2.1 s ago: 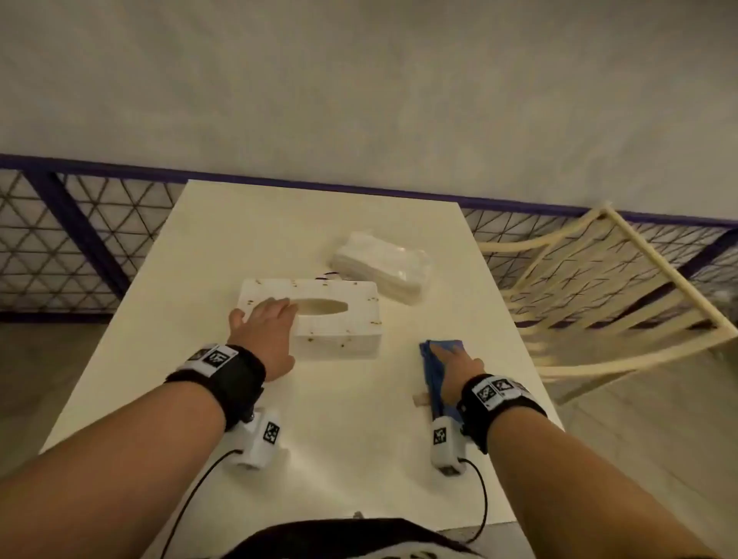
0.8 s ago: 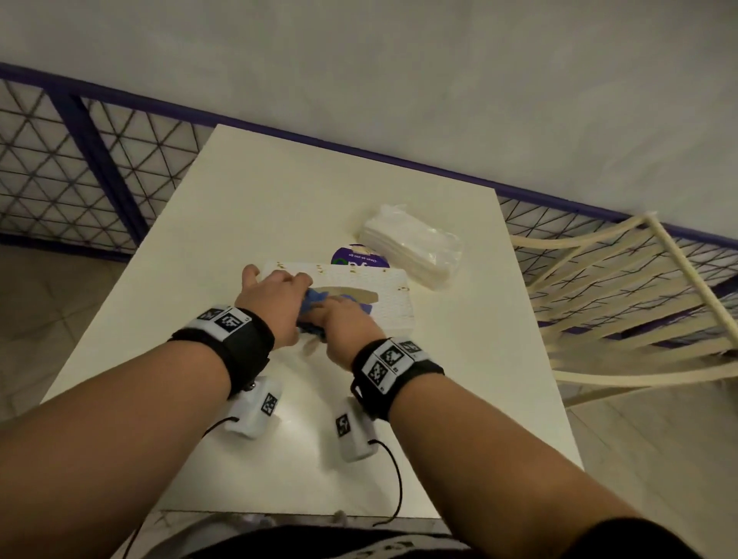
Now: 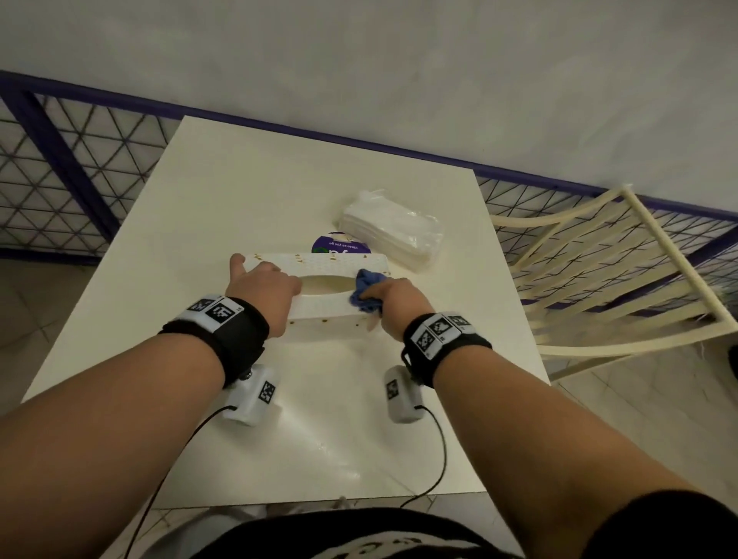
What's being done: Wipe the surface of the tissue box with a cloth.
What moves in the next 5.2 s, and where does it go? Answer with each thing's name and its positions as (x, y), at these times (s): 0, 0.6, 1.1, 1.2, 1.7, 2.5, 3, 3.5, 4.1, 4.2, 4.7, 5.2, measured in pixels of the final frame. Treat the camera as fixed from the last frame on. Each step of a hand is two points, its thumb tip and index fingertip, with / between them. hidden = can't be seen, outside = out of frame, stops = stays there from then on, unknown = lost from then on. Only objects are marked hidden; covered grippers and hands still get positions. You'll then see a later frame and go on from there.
white tissue box cover: (319, 288) (332, 309) (329, 313) (326, 312) (326, 310) (325, 308) (325, 310) (340, 333) (334, 326) stops
blue cloth: (367, 290) (367, 318) (393, 322) (391, 309) (385, 309) (384, 318) (385, 315) (441, 329) (349, 285) (348, 289) (350, 291) (354, 337)
left hand: (274, 317)/(297, 293) (281, 326)/(309, 297) (339, 338)/(345, 329) (337, 338)/(347, 331) (339, 336)/(345, 329) (342, 338)/(344, 331) (343, 345)/(352, 329) (316, 336)/(345, 310) (325, 383)/(328, 318) (324, 384)/(328, 320) (323, 385)/(323, 318) (329, 383)/(322, 321)
right hand: (384, 310)/(362, 296) (378, 335)/(361, 321) (395, 336)/(383, 303) (383, 340)/(384, 301) (364, 327)/(381, 294) (359, 339)/(379, 308) (366, 336)/(377, 313) (438, 322)/(432, 314) (353, 303)/(353, 264) (349, 310)/(353, 270) (347, 310)/(350, 268) (342, 353)/(351, 310)

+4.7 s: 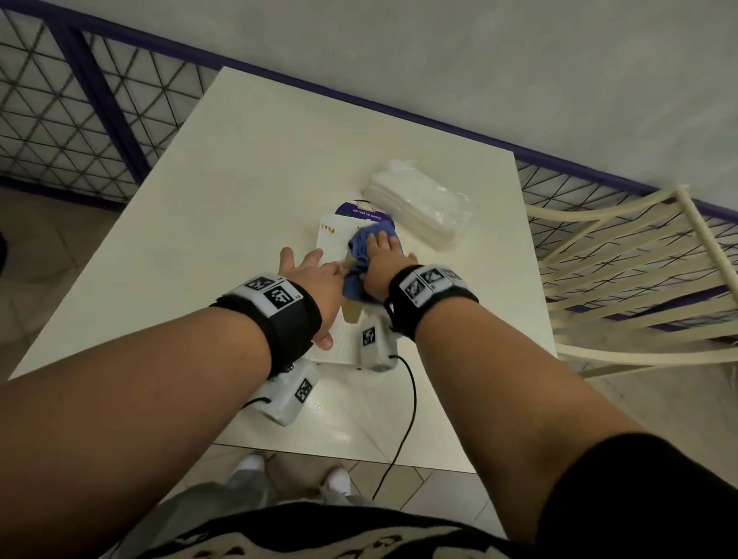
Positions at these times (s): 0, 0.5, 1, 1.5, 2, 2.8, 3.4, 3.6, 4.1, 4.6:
blue cloth: (368, 258) (367, 303) (365, 319) (369, 246) (378, 348) (403, 286) (379, 292) (402, 287) (402, 260) (382, 256)
left hand: (330, 345)/(338, 281) (336, 344)/(336, 283) (336, 343)/(336, 278) (332, 344)/(337, 277) (331, 345)/(334, 278) (308, 325)/(320, 285) (315, 324)/(322, 283) (312, 326)/(322, 281) (314, 325)/(329, 273) (313, 323)/(328, 273)
right hand: (363, 276)/(371, 235) (353, 318)/(367, 277) (358, 334)/(370, 291) (362, 257)/(378, 223) (379, 356)/(373, 339) (369, 300)/(409, 270) (359, 309)/(392, 275) (371, 303)/(407, 270) (371, 280)/(397, 251) (358, 274)/(384, 251)

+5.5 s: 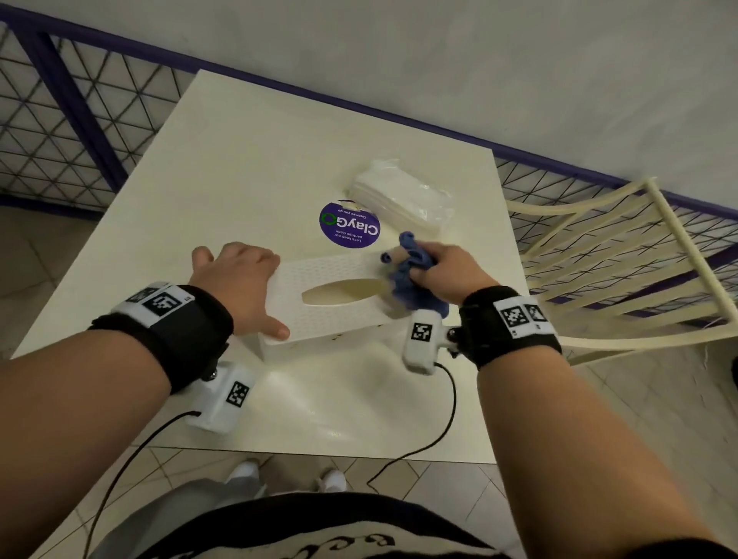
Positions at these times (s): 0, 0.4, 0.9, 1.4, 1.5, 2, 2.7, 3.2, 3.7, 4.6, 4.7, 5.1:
white tissue box cover: (337, 296) (342, 293) (343, 294) (334, 296) (337, 295) (334, 296) (348, 271) (363, 244) (360, 230) (360, 251) (353, 251) (318, 223)
blue cloth: (413, 274) (292, 287) (292, 282) (380, 272) (324, 281) (393, 268) (426, 299) (409, 224) (377, 243) (428, 209) (433, 230) (394, 255)
left hand: (296, 330)/(281, 258) (289, 332)/(281, 273) (282, 341)/(274, 273) (282, 338)/(273, 261) (282, 340)/(274, 265) (282, 340)/(271, 270) (341, 282)/(352, 251) (347, 246)/(359, 214) (347, 235)/(358, 202) (344, 264)/(362, 222) (333, 275)/(363, 237) (373, 295)/(376, 196)
right hand: (411, 272)/(403, 250) (274, 321)/(274, 274) (271, 307)/(283, 265) (362, 292)/(378, 254) (311, 312)/(320, 264) (391, 289)/(393, 255) (437, 284)/(434, 263) (400, 231)/(427, 189) (361, 257)/(385, 206) (436, 173)/(443, 175) (438, 190)/(429, 201) (401, 224)/(402, 235)

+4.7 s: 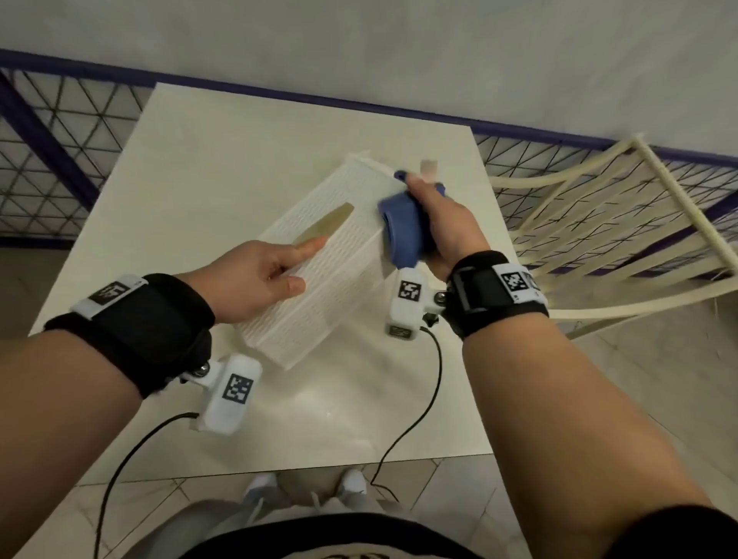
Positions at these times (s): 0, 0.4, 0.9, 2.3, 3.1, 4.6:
white tissue box cover: (323, 256) (282, 231) (310, 209) (322, 199) (323, 219) (336, 250)
blue cloth: (407, 222) (367, 254) (389, 202) (359, 244) (406, 201) (361, 230)
left hand: (305, 283)/(330, 240) (352, 298)/(338, 195) (308, 259)/(300, 181) (339, 292)/(339, 204) (298, 261)/(270, 195) (296, 291)/(285, 231)
right hand: (405, 179)/(399, 192) (370, 221)/(373, 232) (431, 141)/(387, 158) (349, 204)/(347, 221) (400, 159)/(422, 142) (351, 203)/(377, 197)

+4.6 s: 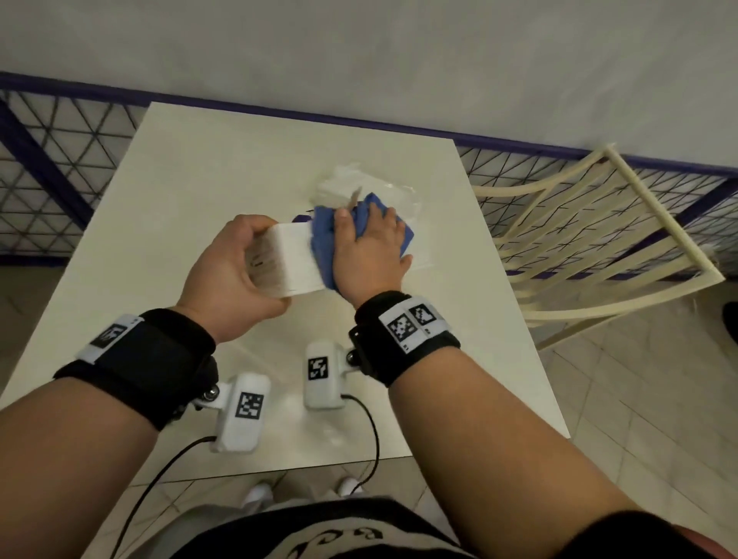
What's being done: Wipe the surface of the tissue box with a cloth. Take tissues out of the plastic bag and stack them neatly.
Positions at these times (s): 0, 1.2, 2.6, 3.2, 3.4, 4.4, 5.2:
white tissue box cover: (329, 254) (315, 230) (330, 274) (265, 293) (274, 293) (260, 289) hidden
blue cloth: (352, 236) (382, 233) (399, 253) (414, 329) (411, 323) (398, 324) (398, 324)
left hand: (291, 294)/(281, 236) (290, 282)/(281, 214) (284, 319)/(294, 243) (297, 354)/(325, 298) (290, 352)/(329, 306) (289, 398)/(290, 367) unknown
right hand: (341, 210)/(365, 205) (381, 184)/(371, 198) (399, 214)/(389, 234) (390, 344)/(398, 307) (380, 339)/(393, 301) (299, 328)/(261, 244) unknown

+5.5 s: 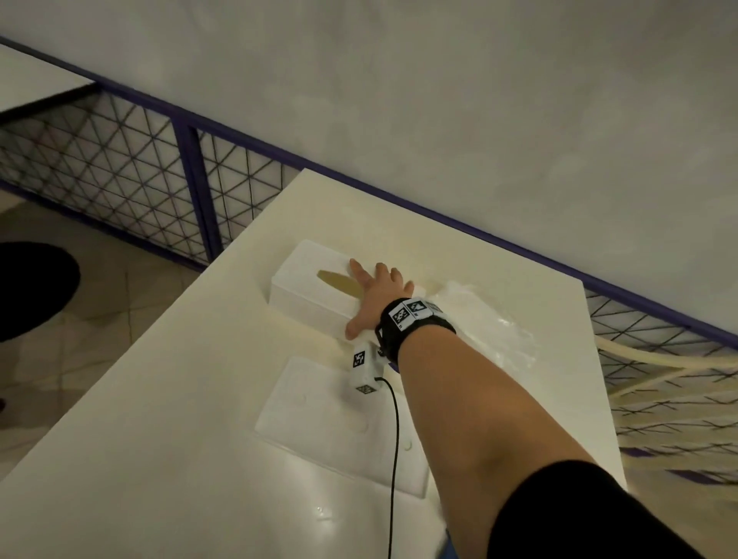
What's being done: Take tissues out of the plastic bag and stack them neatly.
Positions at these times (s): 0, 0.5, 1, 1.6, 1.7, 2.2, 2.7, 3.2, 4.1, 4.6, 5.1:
clear plastic bag: (484, 326) hidden hidden (215, 372) (217, 390) (210, 426) (204, 427) (204, 429) (160, 412) (155, 403) (155, 403)
stack of white tissues: (482, 325) hidden hidden (197, 383) (199, 400) (203, 436) (199, 438) (205, 436) (199, 396) (276, 359) (360, 480)
flat white tissue box base: (344, 424) (344, 424) (344, 424) (359, 439) (356, 431) (373, 440) stops

